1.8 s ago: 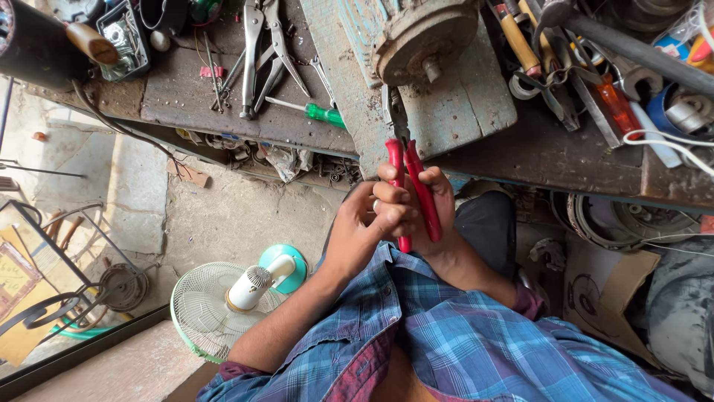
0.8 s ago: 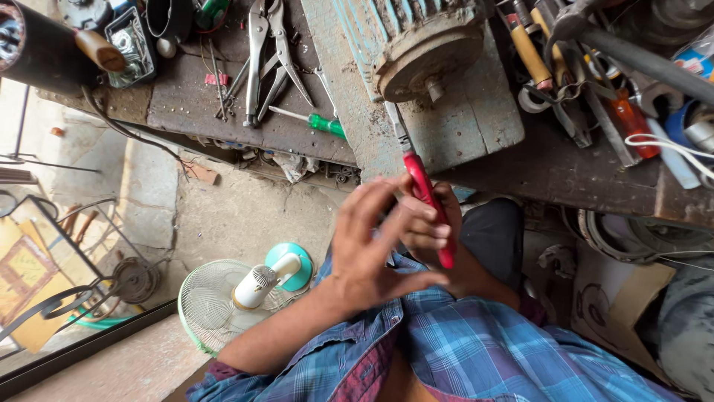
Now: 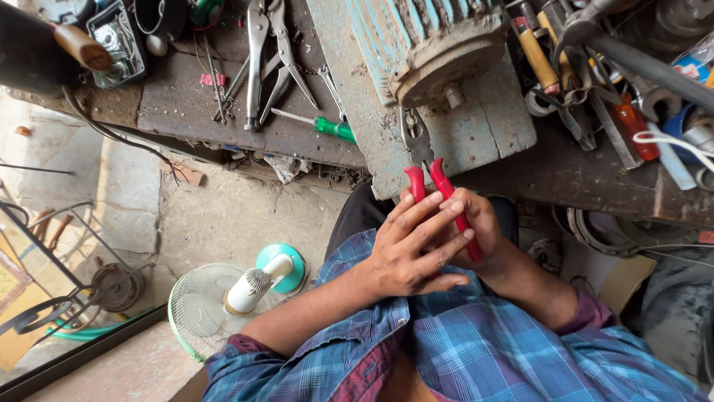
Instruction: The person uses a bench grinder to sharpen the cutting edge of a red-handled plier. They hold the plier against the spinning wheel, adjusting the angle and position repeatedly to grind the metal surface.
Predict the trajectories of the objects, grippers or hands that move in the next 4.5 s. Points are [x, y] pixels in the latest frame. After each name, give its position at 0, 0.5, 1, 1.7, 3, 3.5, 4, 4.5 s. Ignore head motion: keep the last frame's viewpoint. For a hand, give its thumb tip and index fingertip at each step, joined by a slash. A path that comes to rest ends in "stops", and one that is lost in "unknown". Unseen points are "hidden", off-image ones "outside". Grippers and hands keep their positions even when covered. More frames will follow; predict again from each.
red-handled pliers: [430, 182] [435, 183] [429, 182] [463, 192] [423, 178] [453, 174] [439, 196] [422, 210]
left hand: [471, 280]/[470, 234] [486, 279]/[473, 233] [465, 275]/[479, 221] [424, 247]/[405, 226] [443, 233]/[455, 247] [408, 236]/[409, 248] [408, 246]/[411, 248] [424, 239]/[412, 205]
right hand: [444, 191]/[411, 185] [425, 181]/[468, 199] [425, 242]/[415, 210] [459, 229]/[426, 206] [414, 229]/[432, 207] [441, 209]/[473, 183] [432, 230]/[443, 207] [443, 225]/[435, 229]

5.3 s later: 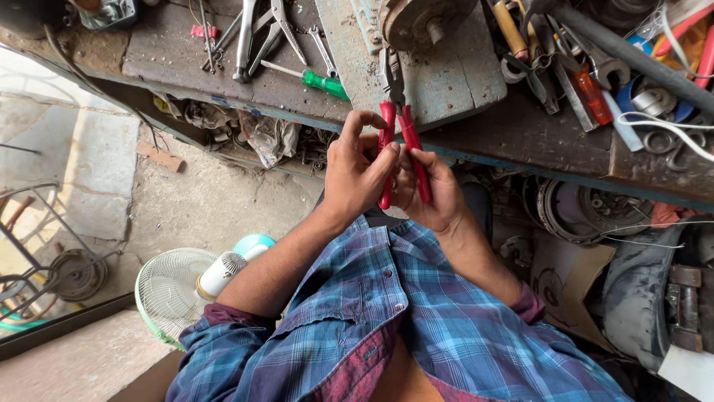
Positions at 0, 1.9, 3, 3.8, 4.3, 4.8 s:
red-handled pliers: [398, 123] [418, 116] [408, 131] [411, 129] [411, 124] [406, 126]
left hand: [394, 144]/[381, 125] [454, 231]/[461, 167] [419, 218]/[430, 169] [397, 202]/[421, 181] [408, 196]/[432, 175] [404, 193]/[428, 171]
right hand: [420, 151]/[395, 151] [458, 160]/[424, 141] [425, 174]/[369, 164] [427, 161]/[392, 151] [428, 158]/[393, 144] [420, 155]/[394, 150]

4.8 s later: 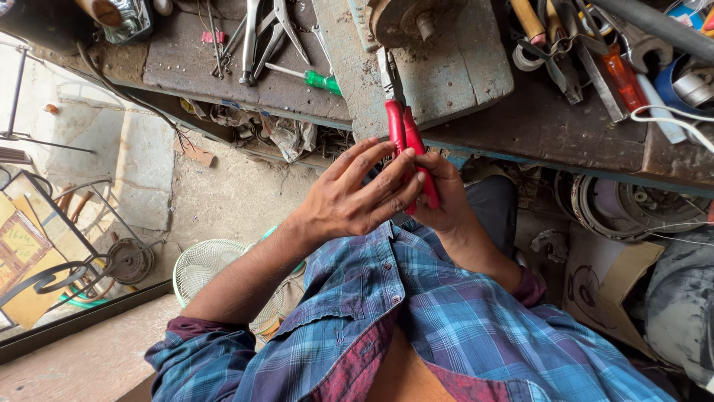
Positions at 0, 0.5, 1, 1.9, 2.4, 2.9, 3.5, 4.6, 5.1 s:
left hand: [398, 196]/[421, 174] [389, 197]/[417, 178] [378, 188]/[370, 160] [355, 187]/[345, 162] [355, 191]/[348, 165] [352, 191]/[346, 164] [351, 194]/[344, 169] [346, 198]/[341, 173] [372, 211]/[353, 172]
right hand: [424, 152]/[395, 148] [418, 147]/[382, 140] [438, 149]/[390, 147] [422, 168]/[371, 145] [431, 146]/[401, 144] [410, 166]/[374, 156] [429, 153]/[376, 136] [411, 171]/[381, 154] [418, 171]/[372, 147]

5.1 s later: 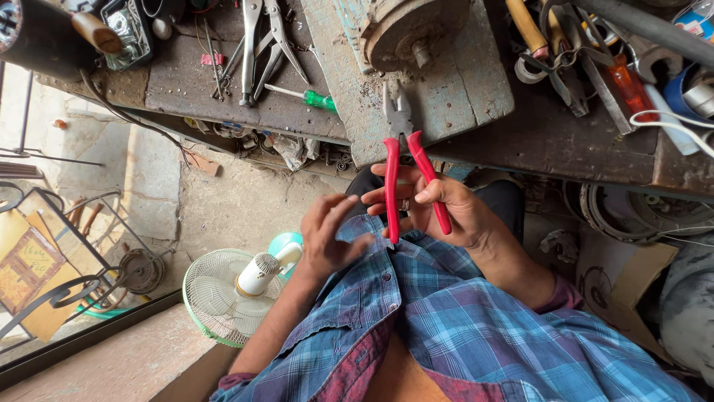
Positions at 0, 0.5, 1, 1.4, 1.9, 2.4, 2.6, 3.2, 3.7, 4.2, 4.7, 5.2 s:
red-handled pliers: [406, 155] [404, 148] [399, 147] [395, 154] [398, 155] [398, 149] [401, 142] [404, 157] [407, 150] [396, 150] stops
left hand: [378, 232]/[357, 196] [400, 231]/[402, 208] [390, 232]/[392, 210] [395, 241]/[396, 224] [397, 240]/[403, 225] [401, 234]/[418, 224] [413, 243]/[412, 227] [357, 228]/[333, 202] [409, 235]/[401, 207] [389, 232]/[395, 218] [396, 236]/[409, 220] [398, 238]/[414, 219]
right hand: [423, 195]/[376, 170] [435, 190]/[373, 169] [430, 191]/[375, 174] [424, 202]/[366, 186] [425, 198]/[371, 185] [419, 182]/[382, 172] [427, 178]/[387, 165] [417, 195]/[388, 187] [420, 189]/[376, 173] [423, 195]/[377, 165] [417, 187]/[376, 173] [416, 176]/[379, 170]

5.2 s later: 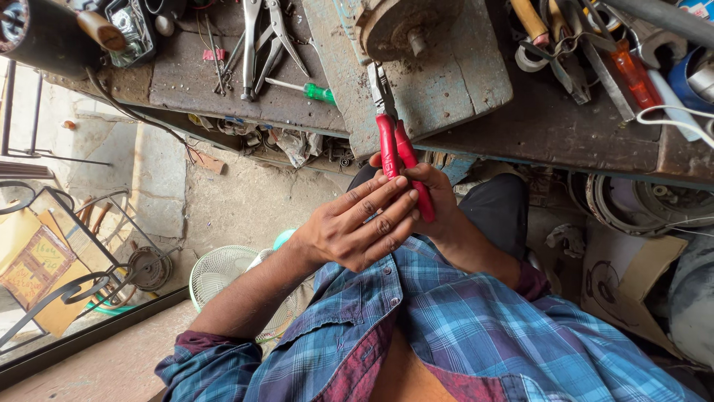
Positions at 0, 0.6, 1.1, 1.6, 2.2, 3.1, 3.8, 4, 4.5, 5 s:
red-handled pliers: [394, 137] [400, 133] [401, 147] [399, 144] [412, 137] [422, 132] stops
left hand: [397, 227]/[413, 208] [417, 230]/[423, 208] [362, 224]/[337, 196] [409, 216]/[398, 195] [397, 222]/[403, 199] [413, 163]/[404, 137] [423, 163]/[428, 149] [408, 149]/[441, 150] [405, 151]/[445, 152] [429, 162]/[445, 141]
right hand: [416, 168]/[380, 162] [425, 156]/[387, 162] [413, 183]/[381, 185] [406, 179]/[373, 169] [427, 177]/[396, 150] [449, 151]/[432, 151] [439, 148]/[419, 150] [435, 150]/[414, 155] [435, 153]/[413, 157] [437, 152]/[419, 153]

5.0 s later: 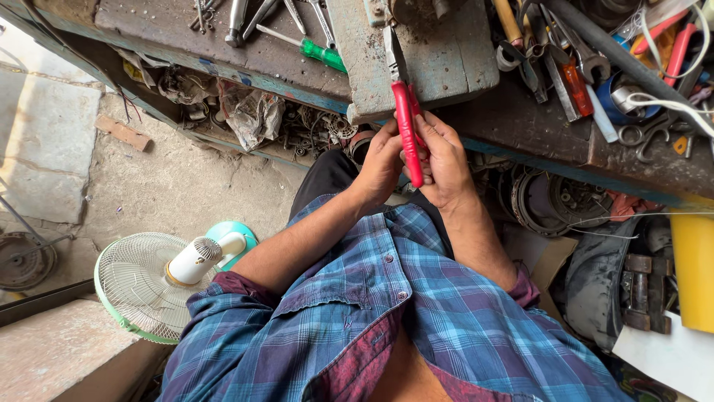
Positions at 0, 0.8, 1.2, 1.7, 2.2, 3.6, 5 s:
red-handled pliers: [404, 102] [412, 96] [414, 88] [424, 96] [425, 97] [420, 99] [427, 95]
left hand: [406, 131]/[418, 117] [411, 112]/[417, 117] [407, 102]/[430, 127] [418, 106]/[470, 121] [413, 112]/[469, 123] [409, 119]/[423, 112] [406, 83]/[480, 81]
right hand: [421, 116]/[403, 117] [456, 106]/[402, 122] [407, 142]/[407, 124] [420, 144]/[435, 123] [413, 149]/[432, 122] [415, 130]/[426, 122] [423, 147]/[464, 93]

